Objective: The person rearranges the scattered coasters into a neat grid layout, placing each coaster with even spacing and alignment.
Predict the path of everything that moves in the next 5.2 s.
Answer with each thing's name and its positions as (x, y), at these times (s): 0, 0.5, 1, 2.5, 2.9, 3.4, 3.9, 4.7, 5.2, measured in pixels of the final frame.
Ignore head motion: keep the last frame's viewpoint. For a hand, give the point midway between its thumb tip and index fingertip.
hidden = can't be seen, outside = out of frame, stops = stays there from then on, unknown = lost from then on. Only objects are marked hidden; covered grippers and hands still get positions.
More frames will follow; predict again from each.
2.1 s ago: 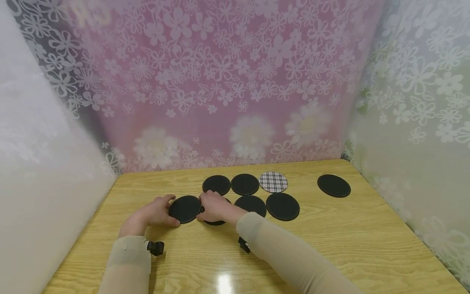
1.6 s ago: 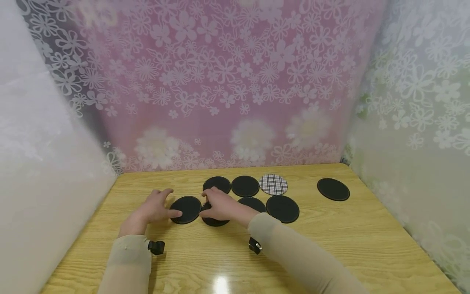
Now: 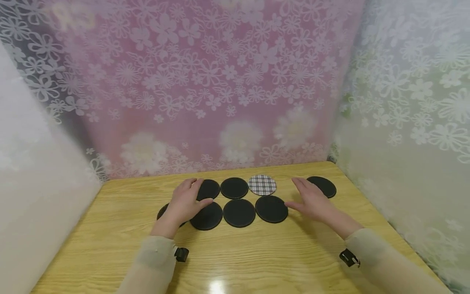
round black coaster: (321, 187) (321, 187) (321, 187) (321, 186) (321, 186) (319, 190) (317, 200) stops
left hand: (212, 189) (241, 186) (260, 184) (295, 189) (297, 191) (301, 193) (306, 199) (311, 206) (310, 209)
right hand: (293, 190) (313, 189) (322, 188) (330, 188) (330, 187) (328, 191) (328, 201) (330, 206) (331, 207)

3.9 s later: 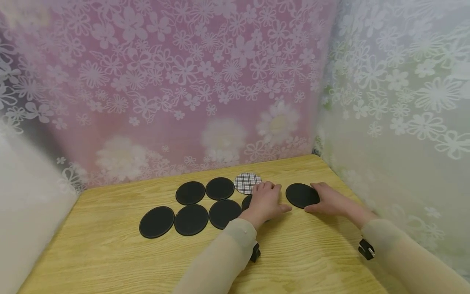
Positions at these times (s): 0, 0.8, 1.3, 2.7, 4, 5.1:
round black coaster: (303, 196) (302, 198) (301, 199) (302, 200) (283, 193) (219, 186)
left hand: (291, 196) (296, 203) (295, 205) (298, 204) (278, 194) (216, 189)
right hand: (313, 196) (316, 201) (316, 202) (318, 203) (297, 196) (234, 187)

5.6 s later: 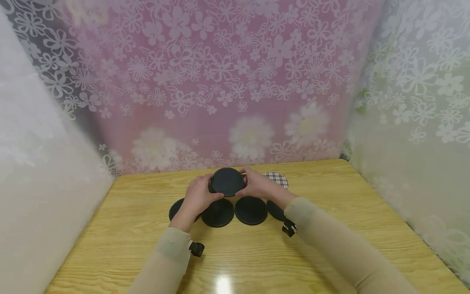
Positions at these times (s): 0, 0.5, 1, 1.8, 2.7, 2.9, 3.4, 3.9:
round black coaster: (227, 181) (212, 179) (199, 179) (189, 182) (187, 185) stops
left hand: (224, 185) (208, 182) (196, 183) (185, 185) (184, 188) (184, 188) stops
right hand: (242, 183) (225, 179) (212, 180) (203, 182) (203, 187) stops

